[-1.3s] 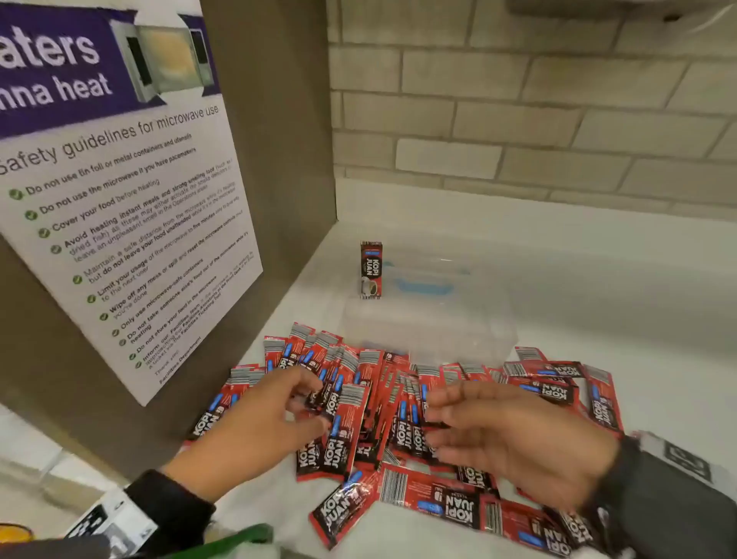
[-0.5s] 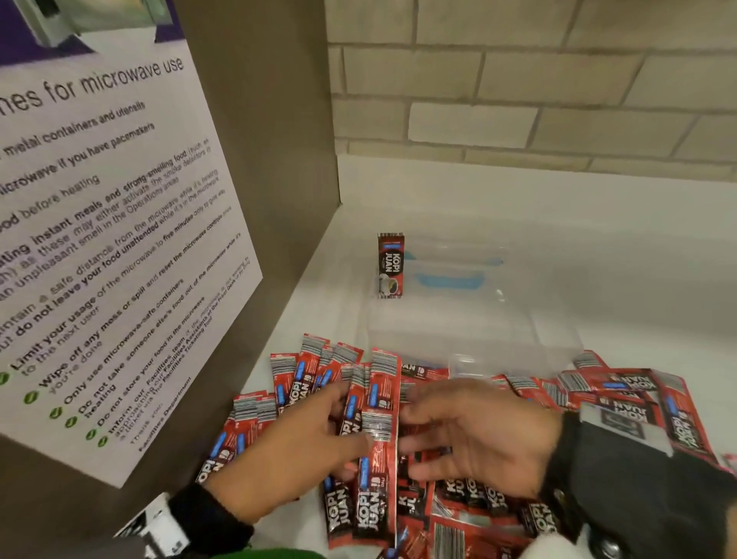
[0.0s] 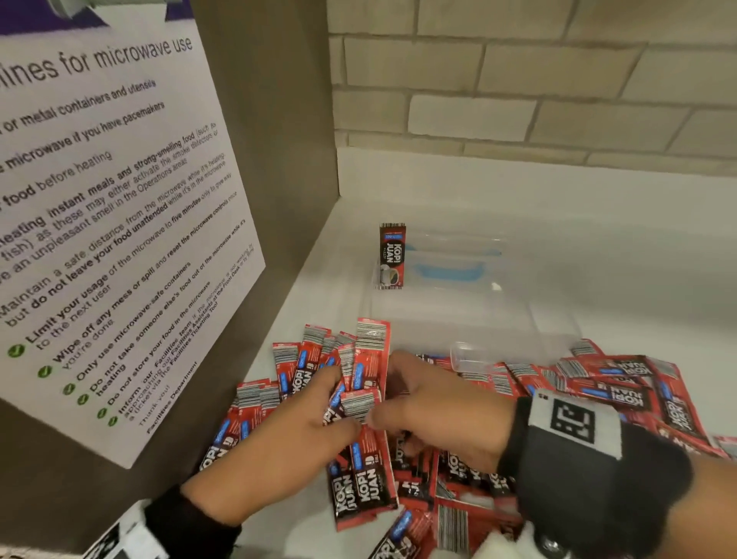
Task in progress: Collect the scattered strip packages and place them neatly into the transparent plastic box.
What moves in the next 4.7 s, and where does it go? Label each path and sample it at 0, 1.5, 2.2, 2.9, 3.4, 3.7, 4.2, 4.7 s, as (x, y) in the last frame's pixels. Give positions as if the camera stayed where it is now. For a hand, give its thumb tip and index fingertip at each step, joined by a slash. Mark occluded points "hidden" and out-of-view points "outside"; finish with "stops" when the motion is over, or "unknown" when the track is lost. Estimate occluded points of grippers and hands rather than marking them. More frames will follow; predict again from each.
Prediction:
bunch of red coffee sachets: (362, 426) (473, 230) (503, 217) (532, 246) (529, 261) (528, 263) (531, 262) (535, 267)
left hand: (359, 415)/(377, 377) (464, 315)/(444, 230) (501, 247)/(509, 197) (520, 294)/(514, 257) (526, 309)/(537, 287) (523, 308)/(538, 292) (540, 299)/(547, 270) (529, 302)/(537, 283)
right hand: (361, 418)/(350, 378) (454, 255)/(447, 218) (500, 223)/(511, 151) (533, 248)/(517, 206) (529, 264)/(516, 233) (520, 268)/(509, 237) (532, 264)/(528, 228) (527, 263)/(522, 243)

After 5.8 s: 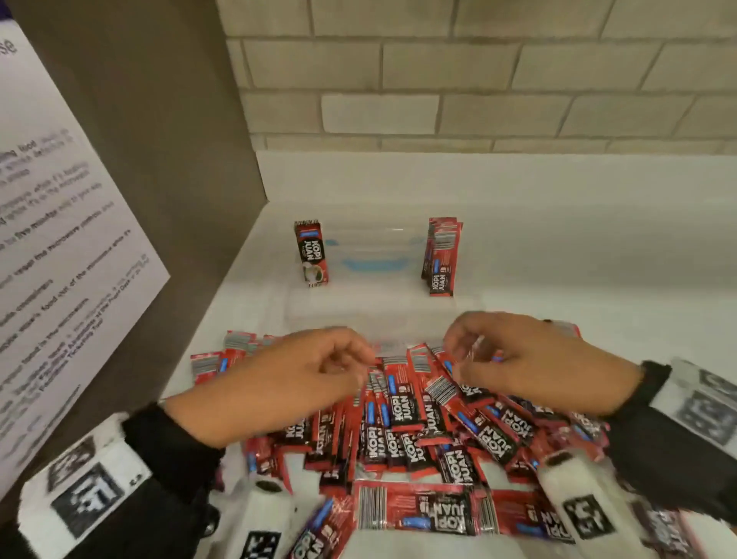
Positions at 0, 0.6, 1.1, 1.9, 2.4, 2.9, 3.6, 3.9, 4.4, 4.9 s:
bunch of red coffee sachets: hidden (358, 426) (369, 420) (365, 431) (361, 441) (349, 437) (338, 406) (326, 367) (340, 275) (402, 211)
left hand: (373, 381)/(384, 366) (355, 439)/(354, 383) (334, 427)/(341, 378) (343, 452)/(357, 401) (353, 445)/(365, 415) (344, 447)/(365, 401) (333, 429)/(346, 351) (326, 407)/(346, 328) (360, 341)/(352, 252) (406, 237)/(409, 185)
right hand: (447, 367)/(440, 352) (379, 445)/(362, 398) (406, 405)/(400, 387) (347, 423)/(364, 380) (365, 425)/(347, 408) (353, 432)/(354, 389) (331, 430)/(317, 404) (319, 400)/(313, 351) (331, 328)/(318, 260) (400, 203)/(362, 177)

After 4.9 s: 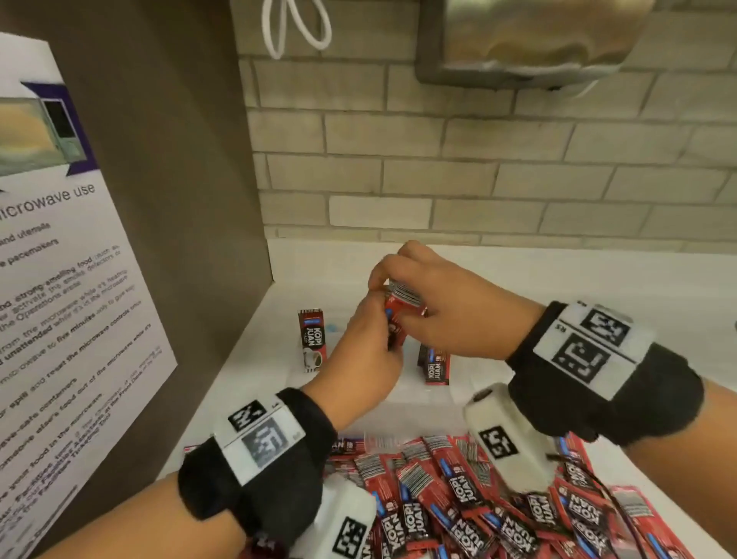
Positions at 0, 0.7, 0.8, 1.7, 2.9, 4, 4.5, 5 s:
bunch of red coffee sachets: (401, 311) (439, 361) (439, 361) (444, 353) (428, 364) stops
bunch of red coffee sachets: (233, 473) (233, 473) (233, 473) (233, 473) (233, 473) (249, 477) (265, 470) (241, 455)
left hand: (404, 331)/(407, 286) (417, 390)/(436, 374) (423, 390)/(443, 374) (426, 385)/(442, 368) (189, 514)/(205, 480) (243, 539)/(223, 498) (275, 453)/(269, 450) (227, 457)/(239, 448)
right hand: (398, 305)/(366, 281) (445, 351)/(422, 346) (448, 355)/(427, 348) (429, 371)/(443, 327) (315, 455)/(315, 426) (265, 500)/(279, 461) (250, 514)/(258, 473) (274, 491)/(265, 469)

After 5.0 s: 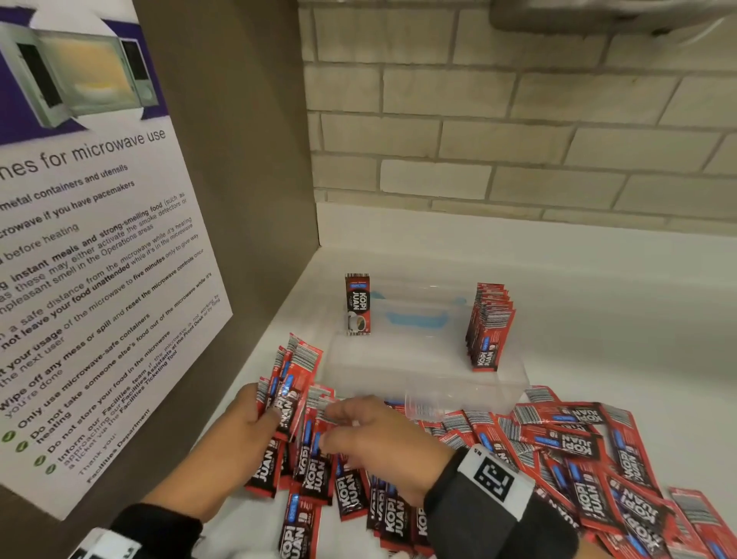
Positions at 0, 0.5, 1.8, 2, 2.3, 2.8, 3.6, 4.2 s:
bunch of red coffee sachets: (288, 403) (300, 343) (349, 314) (350, 302) (365, 286) (409, 264) (481, 337) (498, 360)
left hand: (275, 404)/(286, 397) (299, 348)/(311, 317) (367, 367)/(350, 302) (374, 352)/(361, 298) (366, 333)/(370, 286) (425, 307)/(423, 267) (505, 361)/(494, 317) (465, 366)/(464, 377)
right hand: (318, 439)/(309, 419) (294, 345)/(287, 336) (332, 343)/(356, 265) (323, 338)/(351, 258) (365, 295)/(385, 198) (405, 256)/(377, 203) (487, 332)/(468, 327) (492, 346)/(463, 332)

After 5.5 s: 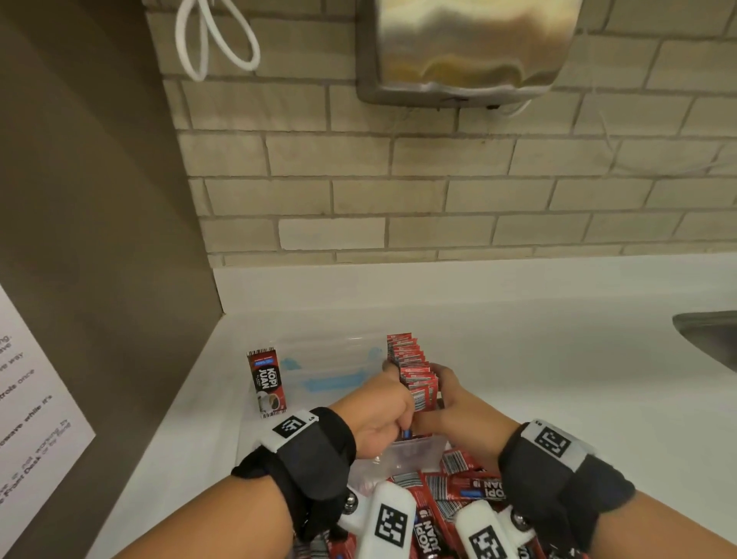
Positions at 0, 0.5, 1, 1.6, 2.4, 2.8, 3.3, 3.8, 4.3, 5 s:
bunch of red coffee sachets: hidden hidden (486, 476) (486, 476) (491, 478) (514, 475) (539, 405) (488, 366) (414, 391) (403, 396)
small bunch of red coffee sachets: hidden hidden (426, 537) (426, 537) (435, 523) (462, 532) (449, 447) (388, 381) (372, 382) (336, 380)
left hand: (395, 431)/(417, 365) (371, 414)/(352, 344) (400, 537)/(439, 513) outside (456, 551)/(440, 500) outside/(464, 534) (462, 482)/(480, 443) (405, 395)/(420, 362) (399, 377)/(413, 360) (369, 373)/(369, 348)
right hand: (409, 431)/(420, 368) (447, 421)/(462, 360) (543, 488)/(536, 449) (514, 478)/(511, 411) (482, 480)/(500, 475) (503, 482)/(516, 471) (531, 415)/(523, 398) (478, 369)/(474, 355) (402, 403)/(393, 376) (373, 408)/(370, 359)

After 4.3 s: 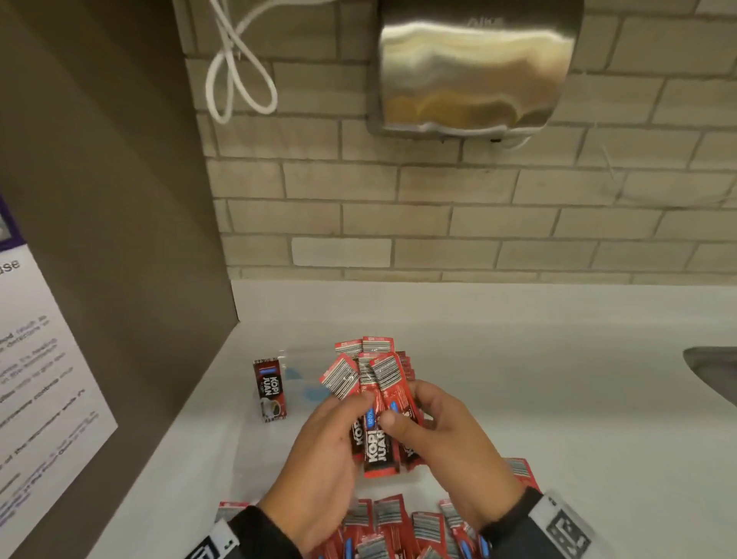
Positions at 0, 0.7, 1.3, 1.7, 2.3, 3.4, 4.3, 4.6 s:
bunch of red coffee sachets: (386, 409) (380, 413) (368, 397) (380, 388) (372, 391) (379, 385) (409, 428) (401, 429)
small bunch of red coffee sachets: (355, 398) (324, 394) (314, 384) (315, 377) (327, 356) (339, 374) (323, 383) (351, 391)
left hand: (378, 395)/(394, 380) (354, 389)/(357, 366) (343, 371)/(344, 353) (330, 353)/(342, 361) (353, 359)/(356, 342) (371, 405)/(362, 360) (337, 388)/(349, 378) (366, 380)/(376, 371)
right hand: (378, 419)/(375, 394) (356, 421)/(357, 376) (354, 406)/(351, 373) (363, 388)/(354, 357) (352, 391)/(348, 352) (390, 362)/(366, 321) (424, 423)/(404, 419) (421, 458)/(393, 436)

